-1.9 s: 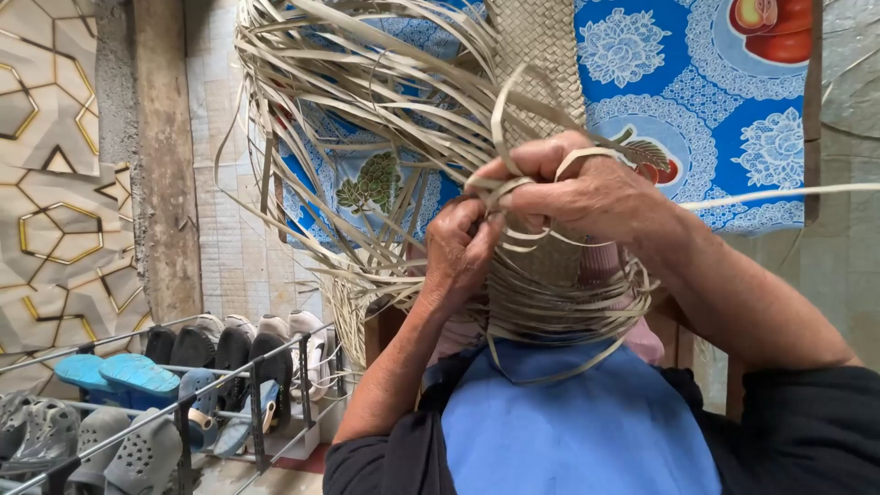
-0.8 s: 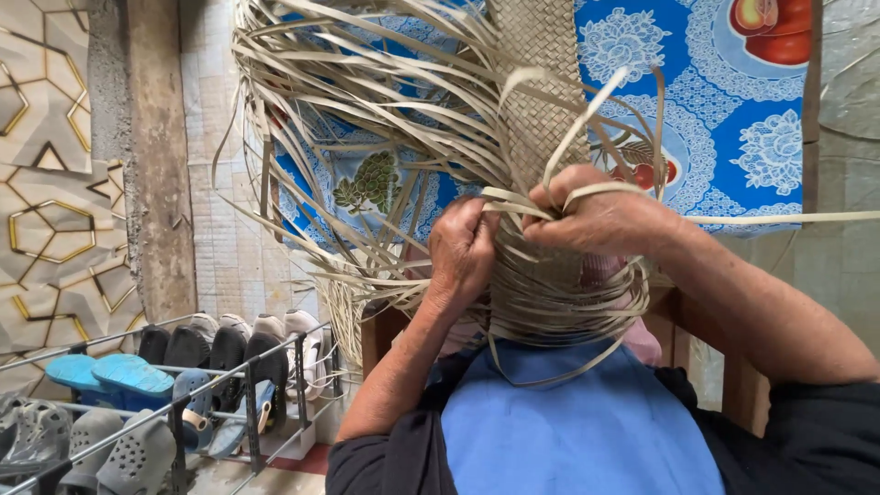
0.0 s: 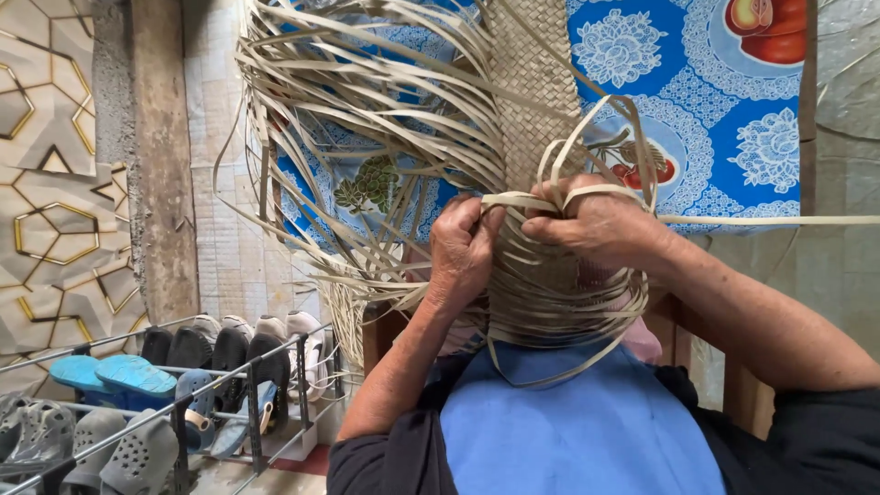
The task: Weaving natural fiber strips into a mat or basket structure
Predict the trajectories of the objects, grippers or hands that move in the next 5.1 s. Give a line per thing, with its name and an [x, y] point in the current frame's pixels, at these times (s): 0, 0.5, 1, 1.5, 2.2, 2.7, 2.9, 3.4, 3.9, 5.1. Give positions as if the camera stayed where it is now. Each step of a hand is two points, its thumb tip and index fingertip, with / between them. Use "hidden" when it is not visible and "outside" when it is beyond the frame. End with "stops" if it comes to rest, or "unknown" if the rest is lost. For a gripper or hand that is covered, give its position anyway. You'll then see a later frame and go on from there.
left hand: [499, 208]/[494, 222] [511, 207]/[485, 228] [506, 199]/[494, 224] [498, 213]/[500, 216] [506, 213]/[501, 212] [406, 126]/[424, 140] [334, 69]/[347, 84] [482, 237]/[493, 216] [491, 246]/[501, 222] [487, 236]/[486, 220]
right hand: [526, 227]/[525, 213] [512, 190]/[482, 175] [496, 185]/[499, 187] [631, 199]/[621, 170] [533, 271]/[540, 211] [566, 261]/[568, 263] [566, 263]/[569, 267] [503, 207]/[493, 188] [504, 196]/[503, 185] [499, 219]/[495, 215]

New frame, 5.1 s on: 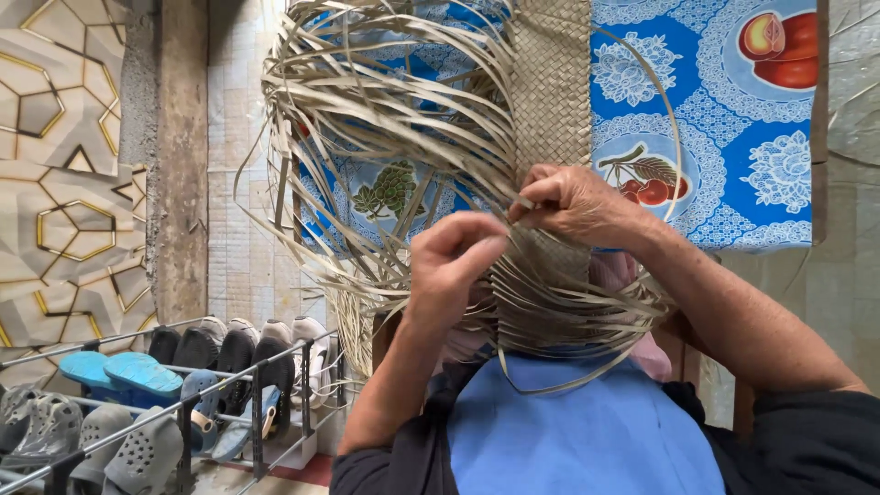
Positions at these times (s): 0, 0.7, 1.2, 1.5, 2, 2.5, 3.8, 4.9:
left hand: [507, 242]/[506, 226] [375, 243]/[362, 206] [516, 218]/[507, 218] [505, 206]/[495, 216] [466, 257]/[462, 260] [403, 284]/[402, 242] [494, 229]/[496, 232] [497, 229]/[493, 232]
right hand: [515, 228]/[512, 224] [504, 223]/[505, 222] [532, 179]/[523, 155] [534, 181]/[525, 155] [527, 186]/[523, 153] [531, 183]/[526, 153] [490, 221]/[488, 216] [506, 253]/[506, 248]

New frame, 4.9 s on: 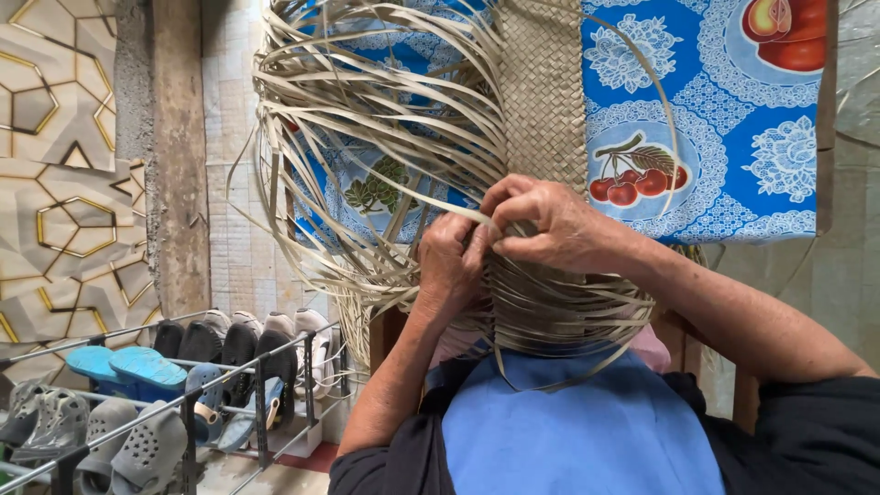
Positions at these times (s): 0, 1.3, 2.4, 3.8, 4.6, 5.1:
left hand: [488, 223]/[485, 227] [490, 221]/[487, 233] [500, 221]/[499, 230] [501, 209]/[493, 227] [507, 205]/[503, 212] [519, 205]/[503, 215]
right hand: [494, 249]/[495, 245] [490, 215]/[468, 202] [512, 255]/[543, 257] [484, 197]/[488, 189] [533, 222]/[568, 211] [528, 214]/[540, 232]

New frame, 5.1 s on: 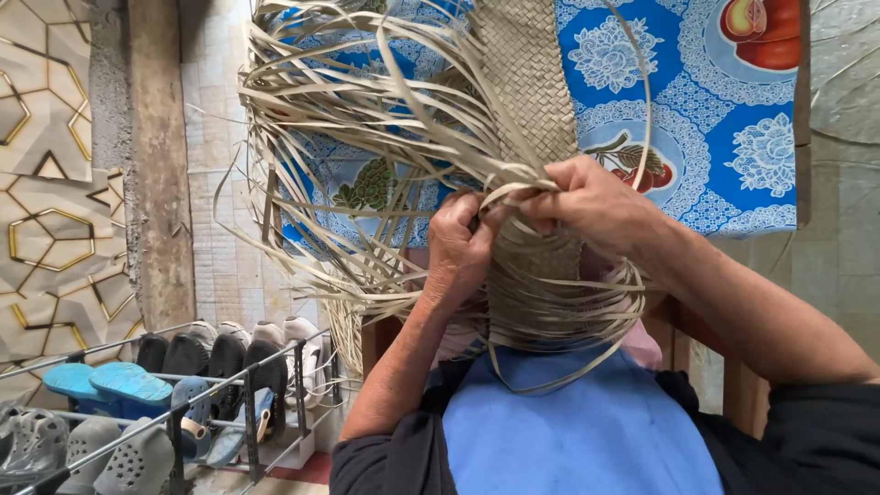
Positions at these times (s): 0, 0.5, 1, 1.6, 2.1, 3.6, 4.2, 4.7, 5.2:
left hand: [509, 204]/[494, 214] [498, 198]/[486, 224] [500, 201]/[493, 203] [502, 206]/[502, 212] [473, 181]/[479, 190] [521, 255]/[496, 233] [534, 266]/[549, 250] [482, 248]/[493, 227] [396, 194]/[328, 134]
right hand: [518, 213]/[531, 231] [507, 193]/[502, 194] [513, 235]/[524, 225] [611, 354]/[591, 333] [576, 264]/[577, 253] [500, 217]/[497, 211] [508, 165]/[489, 149] [514, 173]/[499, 151] [507, 195]/[477, 190]

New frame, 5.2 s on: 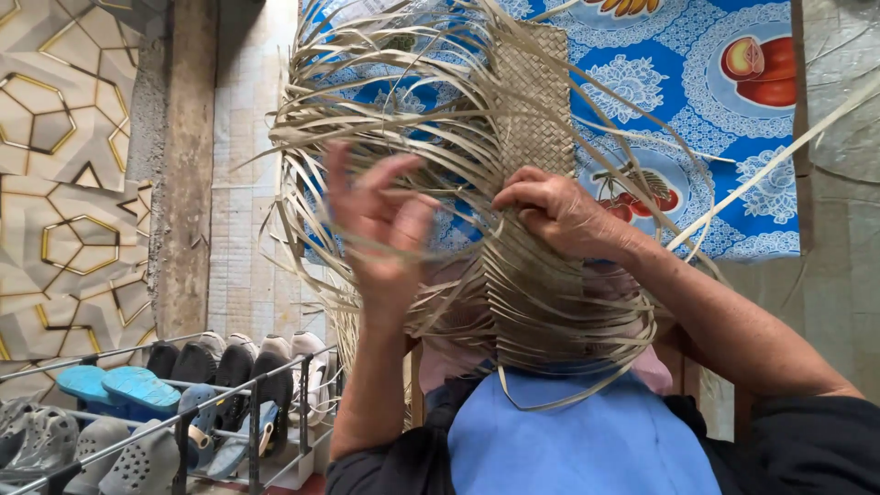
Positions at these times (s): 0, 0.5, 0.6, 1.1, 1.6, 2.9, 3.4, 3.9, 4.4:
partly woven fiber mat with loose strips: [535, 193] [536, 189] [538, 191] [539, 191] [535, 193] [528, 198] [533, 203] [563, 220] [575, 227]
left hand: [426, 202]/[369, 146] [556, 340]/[591, 325] [529, 251]/[545, 239] [498, 211]/[499, 220] [481, 253]/[471, 254] [478, 241]/[473, 248] [479, 252]/[478, 256] [503, 261]/[499, 264] [514, 265]/[509, 264]
right hand: [523, 214]/[495, 207] [521, 204]/[503, 183] [515, 200]/[504, 176] [516, 212]/[511, 183] [525, 206]/[510, 180] [534, 188]/[539, 183] [537, 108]/[569, 50] [570, 174]/[560, 142] [583, 223]/[567, 200]

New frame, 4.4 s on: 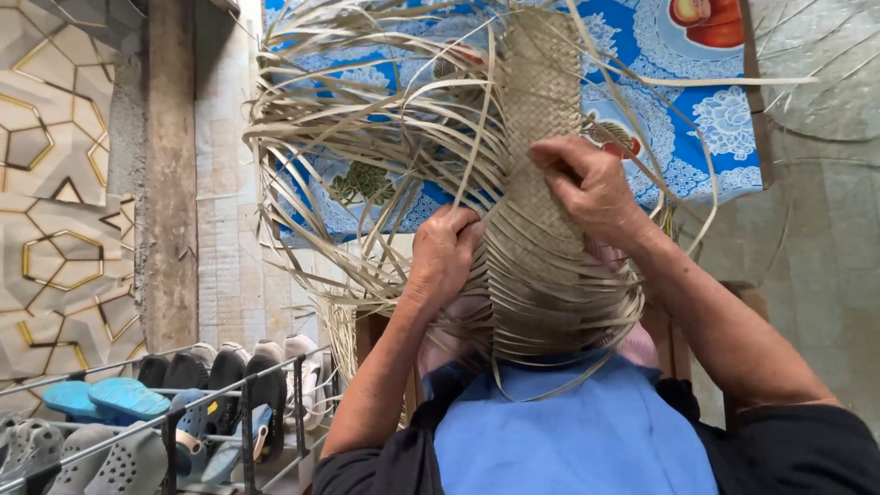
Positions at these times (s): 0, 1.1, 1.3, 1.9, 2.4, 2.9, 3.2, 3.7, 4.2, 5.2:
partly woven fiber mat with loose strips: [539, 179] [528, 151] [528, 150] [525, 146] [524, 147] [522, 145] [522, 145] [518, 145] [519, 152] [520, 154]
left hand: [485, 225]/[480, 225] [477, 214]/[481, 215] [478, 209]/[490, 211] [477, 202]/[479, 209] [478, 199]/[477, 197] [477, 196]/[478, 193] [489, 202]/[482, 207] [482, 191]/[483, 202] [477, 192]/[482, 196] [483, 201]/[478, 210]
right hand: [545, 172]/[526, 148] [468, 201]/[453, 189] [472, 187]/[451, 183] [467, 180]/[466, 189] [515, 211]/[526, 211] [501, 213]/[507, 226] [490, 174]/[469, 171] [467, 187]/[483, 190] [501, 179]/[517, 196] [504, 200]/[504, 220]

